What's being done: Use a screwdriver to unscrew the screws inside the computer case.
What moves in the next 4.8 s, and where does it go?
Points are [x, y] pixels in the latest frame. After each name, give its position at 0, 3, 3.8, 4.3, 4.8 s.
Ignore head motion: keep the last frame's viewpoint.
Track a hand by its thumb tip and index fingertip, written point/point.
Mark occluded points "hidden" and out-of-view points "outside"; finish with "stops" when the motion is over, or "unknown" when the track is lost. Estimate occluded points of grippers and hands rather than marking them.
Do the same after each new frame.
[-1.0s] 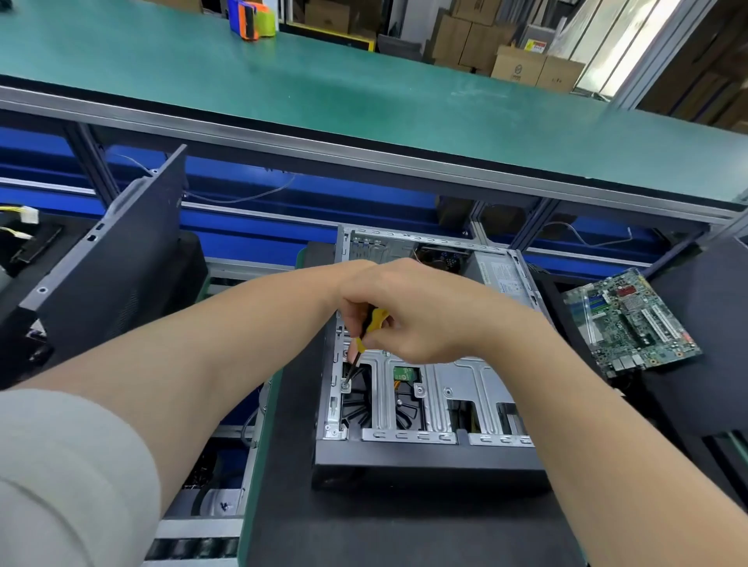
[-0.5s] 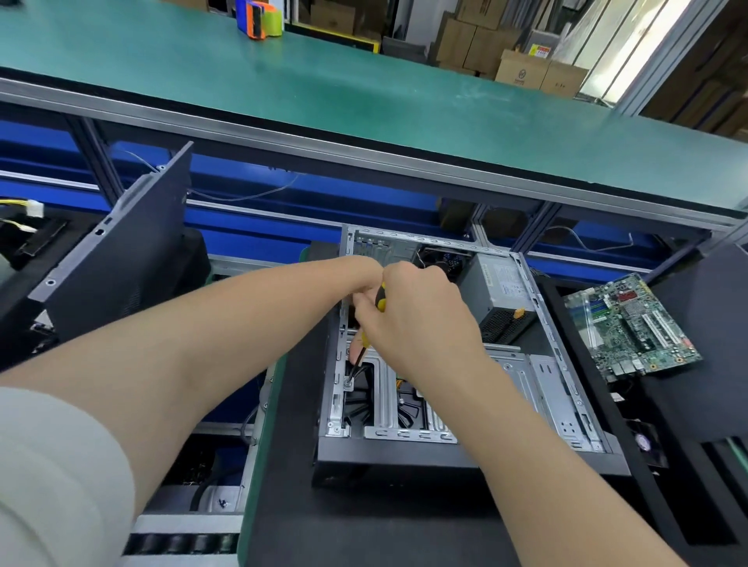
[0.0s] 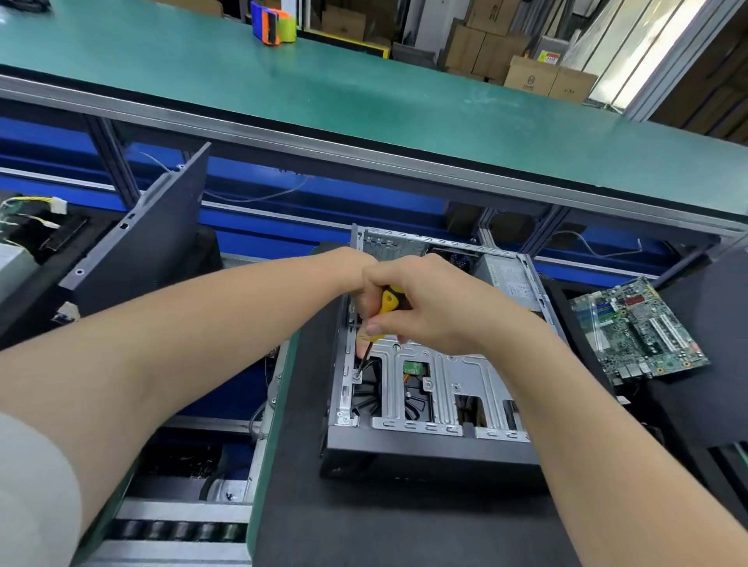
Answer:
yellow and black screwdriver: [381, 318] [370, 321] [380, 343] [420, 327] [506, 316]
left hand: [353, 310]/[353, 307] [343, 299]/[346, 293] [367, 325]/[368, 310] [382, 357]/[411, 324] [452, 357]/[451, 346]
right hand: [367, 328]/[377, 319] [355, 282]/[362, 293] [381, 250]/[389, 295] [417, 234]/[429, 277] [516, 230]/[522, 268]

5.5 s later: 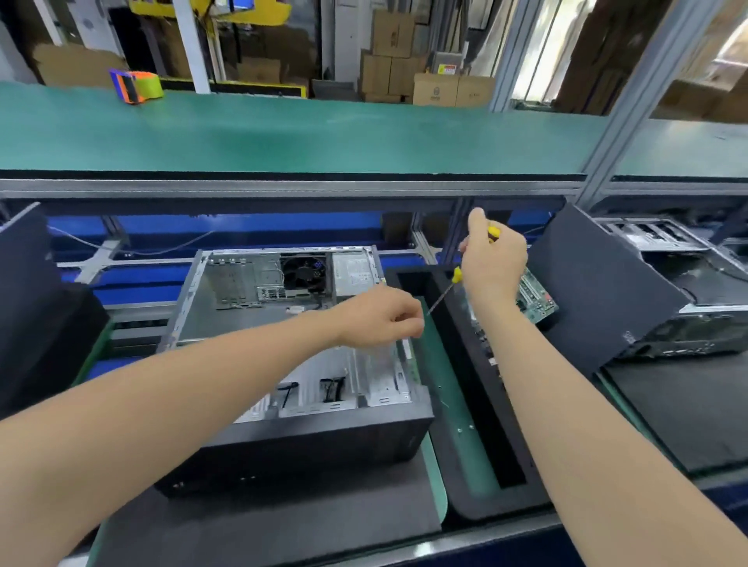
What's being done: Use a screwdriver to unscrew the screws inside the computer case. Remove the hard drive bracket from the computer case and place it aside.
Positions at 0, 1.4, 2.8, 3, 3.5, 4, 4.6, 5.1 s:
yellow and black screwdriver: [460, 271] [506, 467] [484, 472] stops
open computer case: [292, 362] [292, 362] [292, 362] [293, 363] [285, 359] [248, 351] [247, 341] [249, 341]
left hand: [423, 322]/[413, 335] [501, 450]/[501, 449] [299, 329]/[292, 315] [275, 343]/[270, 329] [264, 330]/[259, 336] [227, 322]/[233, 317] [323, 331]/[297, 356] [308, 344]/[286, 349]
right hand: [482, 212]/[465, 254] [507, 453]/[504, 443] [326, 328]/[328, 315] [314, 343]/[334, 327] [304, 335]/[336, 337] [263, 326]/[296, 342] [324, 282]/[329, 296] [326, 284]/[343, 300]

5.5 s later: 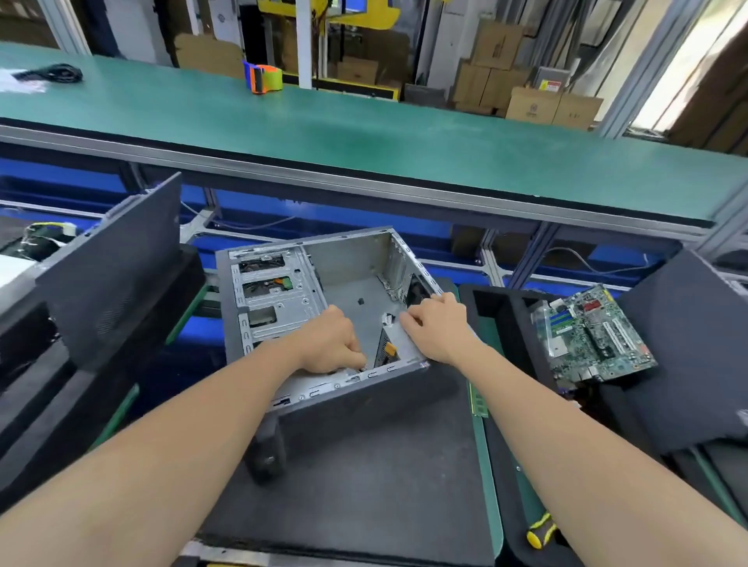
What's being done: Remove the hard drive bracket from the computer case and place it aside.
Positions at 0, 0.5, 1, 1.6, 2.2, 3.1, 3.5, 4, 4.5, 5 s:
open computer case: [327, 327] [320, 350] [318, 350] [320, 352] [350, 366] [353, 387] [357, 384] [360, 387] [348, 385] [348, 385]
hard drive with green circuit board: [272, 285] [272, 285] [272, 285] [272, 285] [272, 285] [272, 285] [272, 285] [272, 285] [432, 350] [425, 356]
left hand: [363, 354]/[333, 353] [321, 365]/[287, 357] [310, 309]/[288, 279] [312, 303]/[302, 278] [360, 301]/[373, 280] [294, 308]/[258, 279] [299, 310]/[266, 289] [320, 321]/[328, 298] [411, 328]/[409, 338] [414, 326]/[416, 345]
right hand: [406, 310]/[421, 337] [376, 350]/[389, 372] [395, 273]/[394, 266] [367, 250]/[375, 254] [453, 305]/[454, 306] [438, 302]/[453, 285] [458, 339]/[468, 291] [457, 332]/[458, 311] [437, 328]/[414, 338] [437, 326]/[410, 338]

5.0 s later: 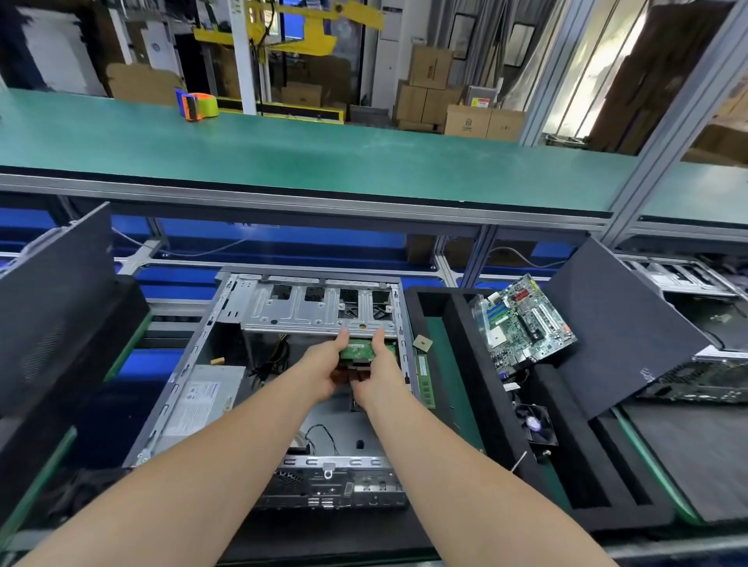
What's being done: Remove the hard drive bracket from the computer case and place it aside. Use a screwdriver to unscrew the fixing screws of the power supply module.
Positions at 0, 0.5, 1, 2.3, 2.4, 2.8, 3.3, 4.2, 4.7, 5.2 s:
yellow and black screwdriver: [518, 463] [518, 463] [518, 463] [518, 463] [518, 463] [518, 463] [518, 463] [518, 463] [518, 463] [497, 468]
hard drive with green circuit board: [358, 353] [349, 376] [341, 387] [475, 306] [469, 309] [452, 313] [456, 311] [450, 323] stops
left hand: [353, 329]/[358, 347] [351, 359]/[353, 372] [326, 366]/[327, 372] [449, 326]/[474, 307] [447, 327]/[468, 309] [439, 325]/[452, 311] [443, 322]/[461, 315] [501, 413]/[494, 416] [504, 476]/[493, 474] [520, 468]/[510, 483]
right hand: [374, 326]/[352, 341] [359, 363]/[356, 370] [346, 377]/[349, 374] [490, 295]/[492, 309] [483, 300]/[480, 314] [460, 308]/[457, 317] [465, 317]/[465, 318] [515, 391]/[514, 390] [525, 462]/[520, 466] [514, 462]/[506, 464]

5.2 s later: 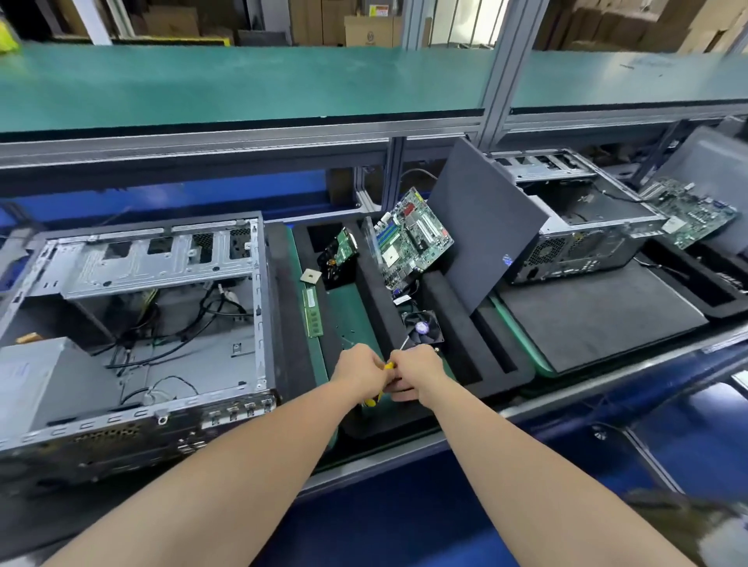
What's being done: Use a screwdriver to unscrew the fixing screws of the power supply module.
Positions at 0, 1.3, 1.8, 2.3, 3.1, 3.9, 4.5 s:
yellow and black screwdriver: [385, 374] hidden hidden [272, 275] [131, 439] [144, 515] [145, 515]
open computer case: [134, 345] [201, 331] [198, 343] [183, 356] [142, 371] stops
left hand: [393, 368]/[386, 384] [20, 344]/[28, 347] [23, 360]/[32, 364] [44, 361]/[61, 327] [24, 400]/[66, 393] [10, 479]/[40, 468] [19, 486]/[49, 452]
right hand: [394, 365]/[389, 368] [257, 316]/[264, 280] [272, 322]/[271, 299] [205, 292]/[226, 286] [1, 466]/outside [52, 529]/[20, 494] [34, 538]/outside

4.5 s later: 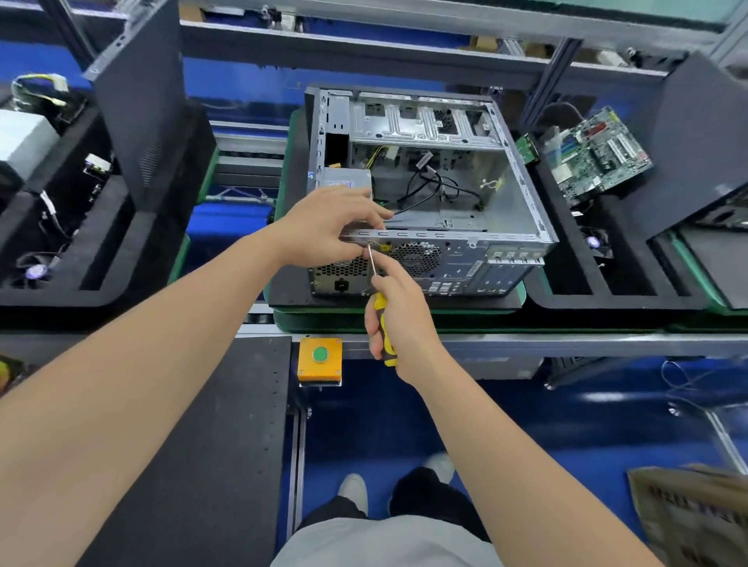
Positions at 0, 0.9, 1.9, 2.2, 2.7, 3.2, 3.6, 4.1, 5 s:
yellow and black screwdriver: [382, 313] [383, 300] [386, 297] [377, 298] [378, 276] [386, 307] [379, 296] [380, 269] [379, 300]
right hand: [381, 279]/[362, 250] [386, 277]/[367, 246] [371, 275]/[360, 277] [363, 279]/[358, 283] [375, 274]/[377, 286] [374, 274]/[365, 282] [369, 276]/[356, 277] [384, 275]/[384, 293] [375, 283]/[359, 286]

